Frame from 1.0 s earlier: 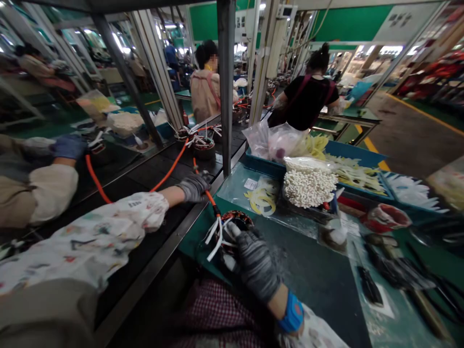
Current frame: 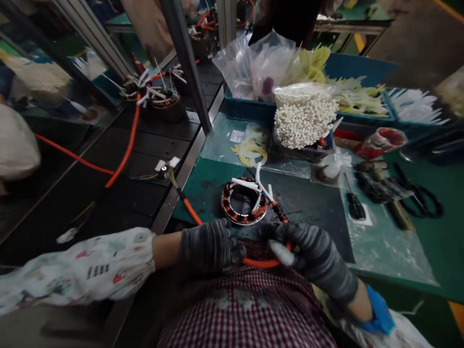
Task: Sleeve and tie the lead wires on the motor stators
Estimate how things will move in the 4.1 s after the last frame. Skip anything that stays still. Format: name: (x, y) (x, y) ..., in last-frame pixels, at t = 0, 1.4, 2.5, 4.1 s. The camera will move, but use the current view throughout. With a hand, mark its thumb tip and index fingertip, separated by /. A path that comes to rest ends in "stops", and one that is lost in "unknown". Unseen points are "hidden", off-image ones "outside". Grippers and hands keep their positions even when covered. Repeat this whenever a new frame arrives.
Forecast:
left hand: (230, 258)/(230, 254) (214, 210)/(226, 214) unknown
right hand: (269, 236)/(271, 239) (256, 212)/(251, 215) (279, 233)/(271, 227) unknown

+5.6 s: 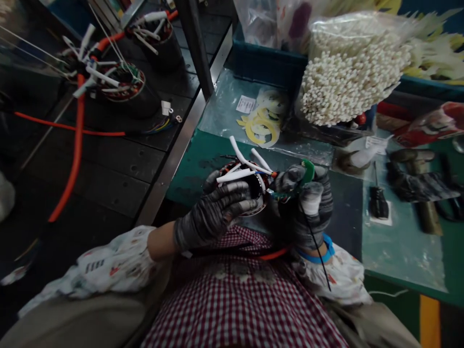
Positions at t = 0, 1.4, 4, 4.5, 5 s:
motor stator with orange cable: (241, 193) (244, 207) (240, 218) (240, 216) (261, 213)
left hand: (237, 214)/(255, 205) (244, 236)/(246, 182) unknown
right hand: (309, 187)/(289, 167) (254, 232)/(239, 231) (235, 234)/(224, 231) (240, 242)/(232, 239) (261, 230)/(268, 186)

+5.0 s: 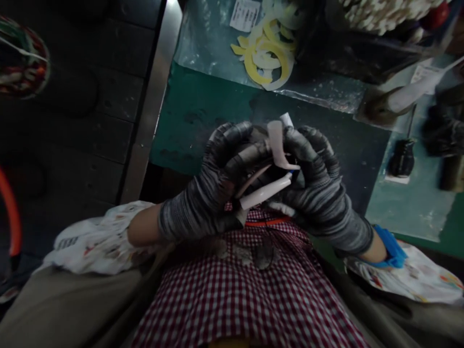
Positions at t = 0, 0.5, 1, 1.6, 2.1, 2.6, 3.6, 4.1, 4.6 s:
motor stator with orange cable: (262, 174) (261, 169) (287, 171) (284, 163) (235, 125) (232, 126) (232, 128) (237, 129) (233, 132)
curved green circuit board: hidden hidden (267, 190) (259, 183) (210, 130) (206, 128) (243, 144) (248, 147) hidden
white tie string: hidden hidden hidden hidden hidden hidden hidden (278, 161) (245, 128)
left hand: (260, 217)/(278, 151) (259, 212)/(249, 144) (274, 185)/(283, 132) (275, 181)/(291, 124) (232, 137)/(219, 62) (211, 166)/(237, 158) (242, 154)/(237, 153) (247, 159)/(239, 153) (248, 159)/(245, 154)
right hand: (262, 193)/(273, 139) (265, 194)/(293, 149) (288, 193)/(299, 154) (282, 182)/(277, 162) (244, 120)/(243, 100) (398, 36)/(427, 5) outside (374, 160)/(386, 170) (246, 142)/(246, 136)

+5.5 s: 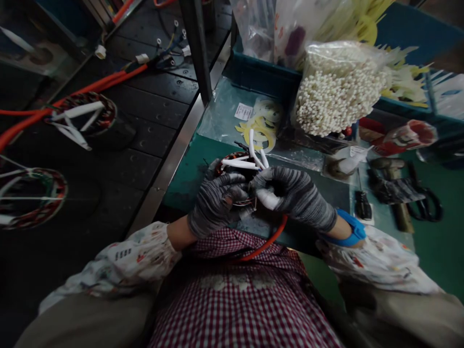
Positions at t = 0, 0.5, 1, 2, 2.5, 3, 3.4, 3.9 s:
curved green circuit board: hidden (249, 197) (229, 192) (247, 193) (251, 189) (252, 189) (254, 175) (255, 174)
white tie string: (255, 198) (256, 199) (263, 204) (266, 177) (268, 167) (272, 165) (270, 163) (274, 166)
white tie string: hidden hidden hidden hidden (273, 208) (247, 221) (240, 208) (244, 207)
left hand: (252, 203)/(248, 199) (253, 202)/(252, 197) (233, 197)/(242, 197) (233, 198)/(228, 196) (236, 203)/(227, 199) (236, 206)/(228, 198) (233, 205)/(233, 198) (237, 207)/(231, 198)
right hand: (257, 192)/(253, 190) (251, 224)/(245, 221) unknown

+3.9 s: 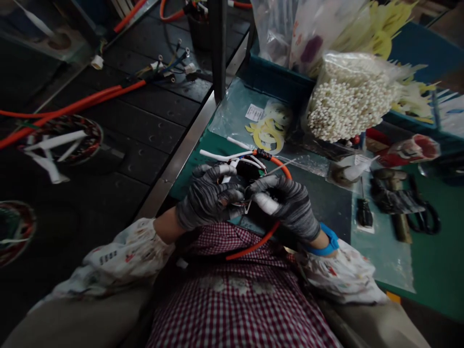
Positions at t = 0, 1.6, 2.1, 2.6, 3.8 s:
motor stator with orange cable: (244, 181) (231, 181) (236, 176) (241, 210) (263, 194)
curved green circuit board: (260, 174) (240, 194) (247, 187) (255, 214) (268, 207)
white tie string: (279, 167) (261, 169) (268, 166) (287, 229) (291, 208)
white tie string: (247, 206) (228, 210) (228, 197) (247, 252) (268, 246)
small white glue bottle: (353, 172) (353, 172) (351, 186) (265, 241) (309, 220)
right hand: (252, 194)/(249, 192) (368, 170)/(377, 173) (333, 189)/(337, 191) (255, 243)/(253, 230) (291, 214)/(292, 210)

